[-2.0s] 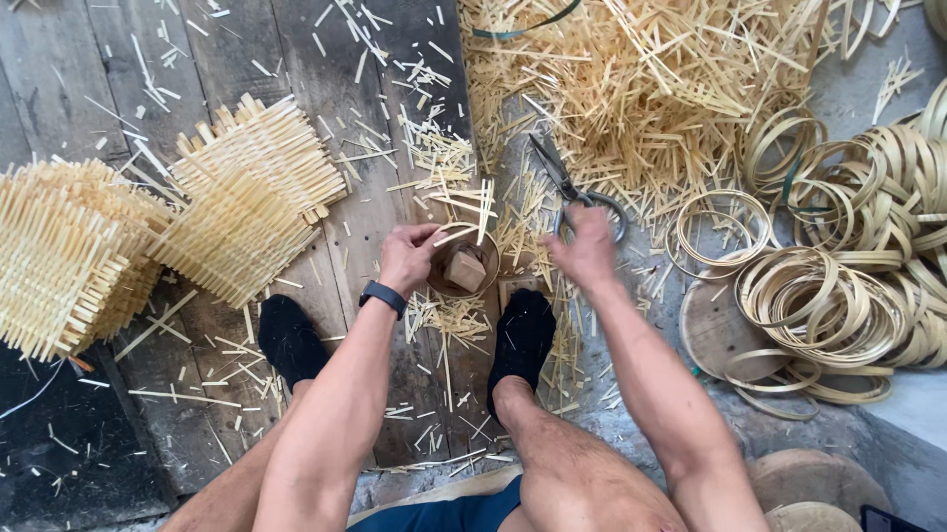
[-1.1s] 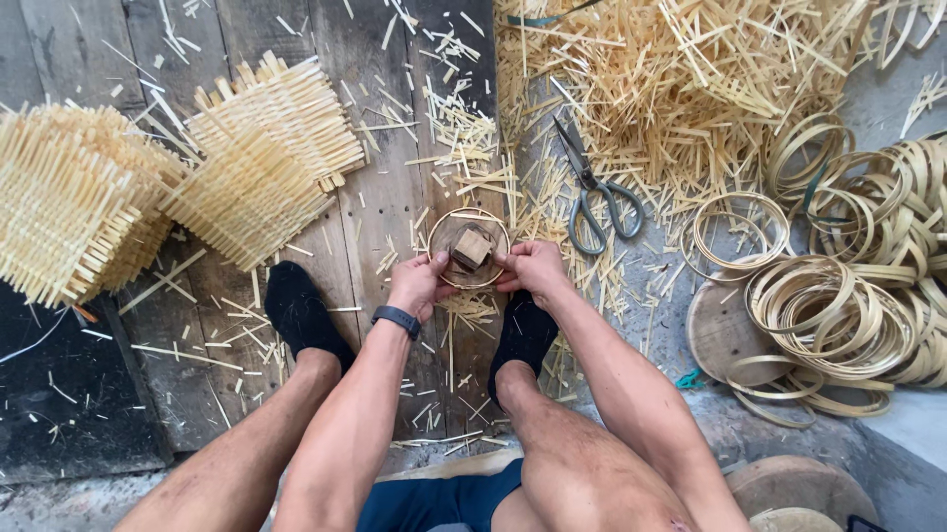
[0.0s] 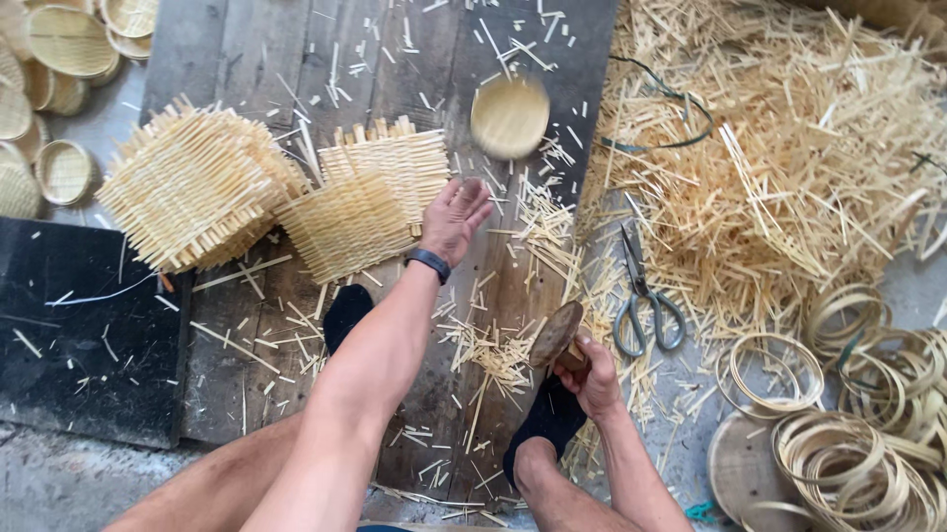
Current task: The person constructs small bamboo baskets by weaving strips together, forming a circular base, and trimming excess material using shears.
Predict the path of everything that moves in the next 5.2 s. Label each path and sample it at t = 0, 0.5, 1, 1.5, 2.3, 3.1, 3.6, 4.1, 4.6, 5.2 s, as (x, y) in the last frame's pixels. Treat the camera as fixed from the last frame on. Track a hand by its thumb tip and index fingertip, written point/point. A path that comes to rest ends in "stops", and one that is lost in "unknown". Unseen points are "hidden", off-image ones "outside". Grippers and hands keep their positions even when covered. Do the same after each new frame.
round wooden mold with handle: (559, 338) (517, 297) (516, 293) (516, 293) hidden hidden hidden hidden hidden hidden
small round bamboo basket: (509, 117) hidden hidden hidden hidden hidden hidden (281, 10) hidden hidden
woven bamboo basket base: (346, 226) (346, 226) (346, 226) (386, 198) (534, 289) (544, 302) stops
thin bamboo ring: (774, 372) (774, 372) (774, 372) (774, 372) (774, 372) (807, 367) (830, 365) (650, 399) (570, 530) (530, 388)
left hand: (468, 193)/(473, 183) (486, 257)/(483, 242) (400, 194)/(347, 188) (354, 220)/(352, 210) (494, 285)/(485, 279) (483, 264)/(440, 233) (454, 256)/(415, 229) (583, 311)/(606, 317) (574, 303)/(565, 384) (483, 270)/(508, 302)
right hand: (587, 337)/(563, 349) (541, 309)/(535, 316) (543, 327)/(533, 334) (575, 307)/(561, 304) (554, 309)/(562, 297) (755, 379)/(762, 377) (791, 384)/(788, 381) (688, 414)/(683, 387) (580, 427)/(569, 409) (644, 325)/(602, 323)

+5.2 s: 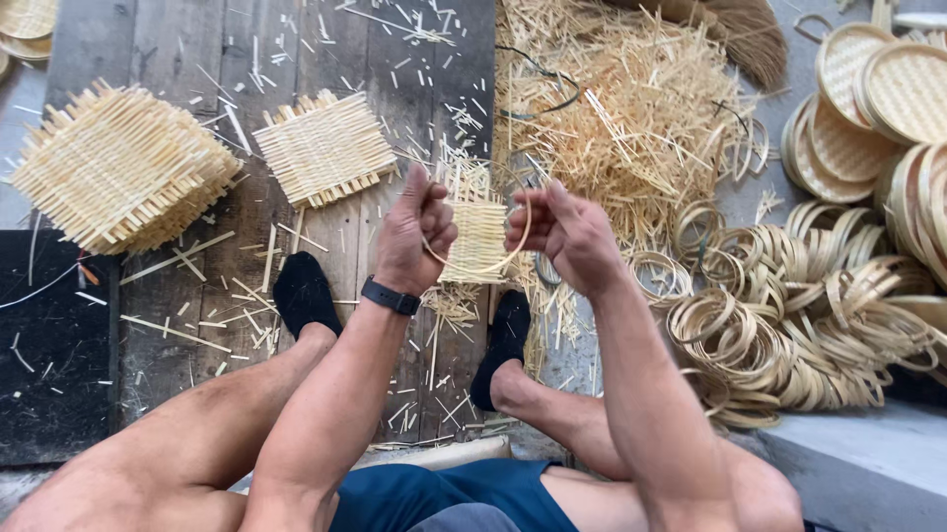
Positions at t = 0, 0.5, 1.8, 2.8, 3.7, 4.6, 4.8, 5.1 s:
thin bamboo ring: (476, 225) (488, 241) (495, 202) (534, 203) (486, 248) (460, 244) (460, 248) (456, 252)
left hand: (417, 171)/(441, 201) (444, 187)/(458, 205) (428, 178)/(435, 214) (500, 244)/(511, 246) (441, 204)/(446, 227) (419, 252)/(415, 243) (420, 255)/(415, 245) (415, 258)/(410, 249)
right hand: (546, 185)/(516, 199) (550, 206)/(534, 226) (556, 198)/(540, 221) (605, 175)/(563, 197) (524, 209)/(520, 235) (487, 251)/(491, 249) stops

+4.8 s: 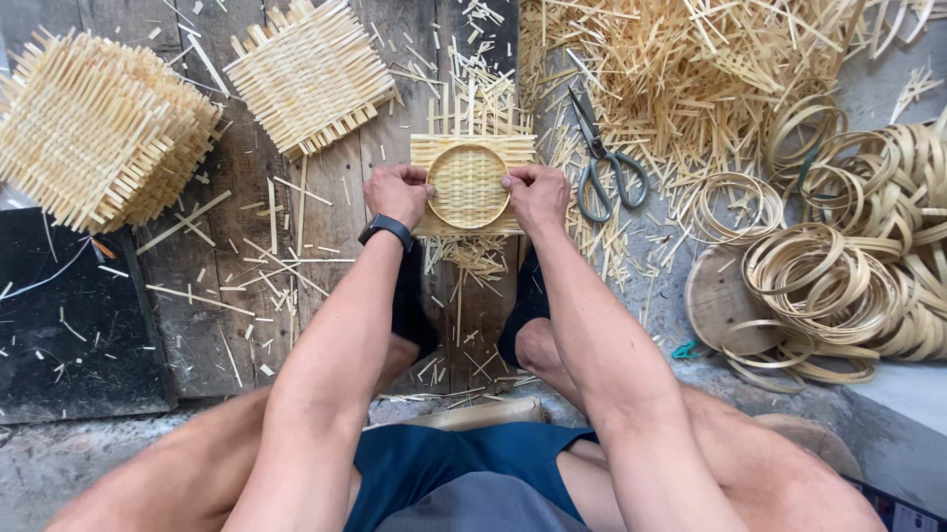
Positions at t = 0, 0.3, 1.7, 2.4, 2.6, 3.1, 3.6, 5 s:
metal shears: (602, 158) (602, 158) (602, 158) (602, 158) (602, 158) (602, 158) (588, 170) (542, 226)
woven bamboo basket base: (472, 182) (472, 182) (475, 160) (470, 168) (471, 169) (504, 131) (538, 140) (501, 130)
left hand: (431, 187)/(424, 175) (426, 191)/(420, 180) (473, 147)/(472, 145) (465, 154)/(461, 156) (466, 153)/(463, 159) (464, 167)/(475, 150) (474, 213)/(486, 171) (501, 205)/(479, 173)
right hand: (508, 179)/(513, 174) (504, 182)/(510, 175) (463, 225)/(454, 234) (493, 175)/(500, 181) (496, 169)/(504, 193) (730, 112)/(737, 127) (586, 221)/(609, 195) (543, 250)/(571, 243)

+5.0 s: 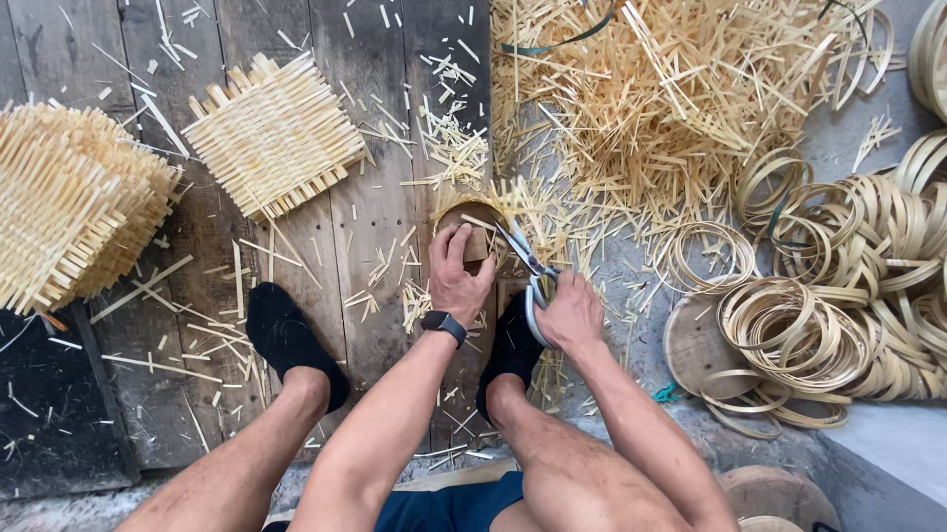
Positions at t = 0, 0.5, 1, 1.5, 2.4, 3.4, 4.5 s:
metal shears: (533, 272) (543, 258) (560, 255) (560, 249) (542, 246) (532, 250) (541, 246)
woven bamboo basket base: (472, 226) (471, 230) (479, 231) (480, 233) (469, 239) (462, 245) (455, 247)
left hand: (490, 256)/(465, 226) (487, 260)/(467, 232) (490, 262)/(468, 229) (492, 261)/(466, 236) (484, 264)/(473, 230) (455, 270)/(476, 239) (459, 272)/(477, 251)
right hand: (536, 294)/(565, 284) (569, 270)/(578, 265) (581, 261)/(589, 258) (560, 259)/(587, 249) (551, 260)/(579, 240) (550, 256)/(566, 251) (545, 263)/(578, 257)

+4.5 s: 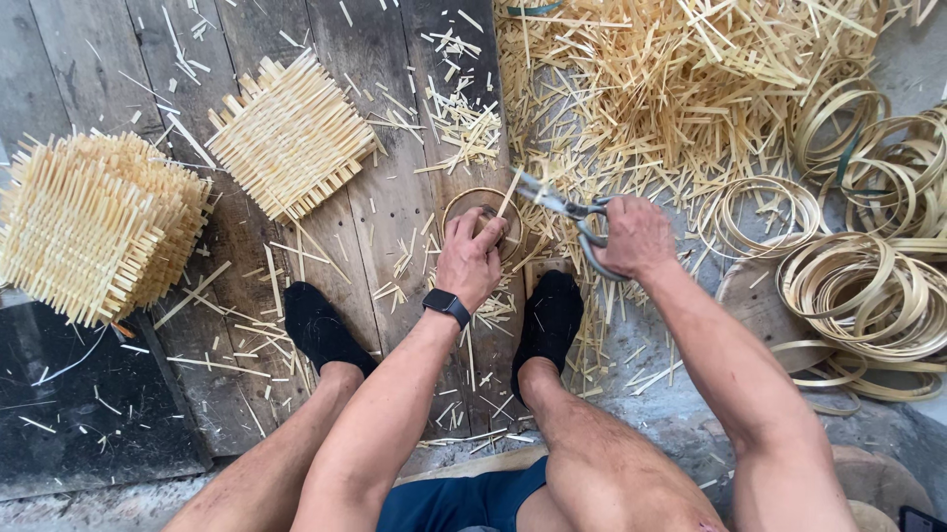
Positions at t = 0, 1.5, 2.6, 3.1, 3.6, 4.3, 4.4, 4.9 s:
metal shears: (576, 214) (641, 186) stops
round wooden mold with handle: (485, 225) (489, 256) (489, 256) (494, 251) (502, 253) (495, 258) (494, 258) (529, 256)
woven bamboo basket base: (482, 222) (497, 246) (485, 251) (489, 246) (499, 246) (489, 245) (490, 244) (471, 258)
left hand: (489, 248)/(506, 225) (483, 222)/(484, 214) (461, 271)/(466, 261) (465, 270)/(457, 246) (481, 276)/(480, 248) (477, 252)/(469, 233) (475, 243)/(475, 231) (452, 221)/(450, 227)
right hand: (582, 232)/(619, 223) (526, 239)/(526, 233) (519, 259)/(520, 260) (528, 252)/(537, 252) (497, 265)/(500, 265) (478, 280)/(506, 259) (480, 281)/(505, 265) (548, 264)/(546, 253)

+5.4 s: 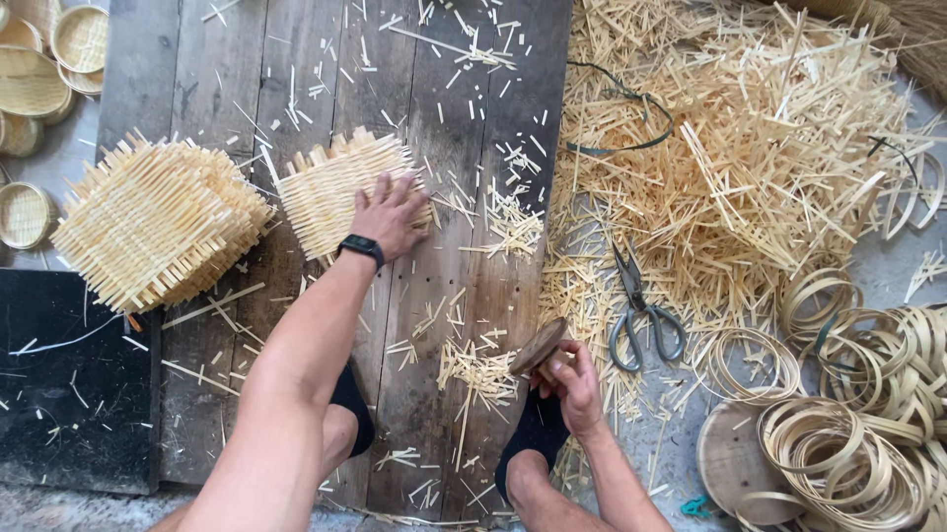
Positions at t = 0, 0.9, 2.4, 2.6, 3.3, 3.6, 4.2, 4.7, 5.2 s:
round wooden mold with handle: (542, 350) (516, 322) hidden hidden hidden hidden hidden hidden hidden
woven bamboo mat: (349, 192) (346, 180) (479, 301) (484, 300) (473, 293) stops
thin bamboo ring: (752, 365) (752, 365) (752, 365) (752, 365) (752, 365) (737, 334) (540, 405) (470, 400) (459, 333)
left hand: (422, 232)/(422, 187) (321, 186)/(321, 179) (441, 311)/(432, 286) (443, 311)/(434, 288) (444, 286)/(400, 251) (484, 285)/(483, 278) (526, 363)/(542, 364) (454, 300)/(475, 379) (420, 264)/(416, 311)
right hand: (556, 362)/(555, 348) (533, 334)/(528, 332) (513, 320)/(523, 299) (516, 322)/(524, 301) (749, 365)/(788, 368) (734, 349)/(749, 350) (574, 458)/(600, 465) (459, 387)/(477, 375) (475, 344)/(484, 331)

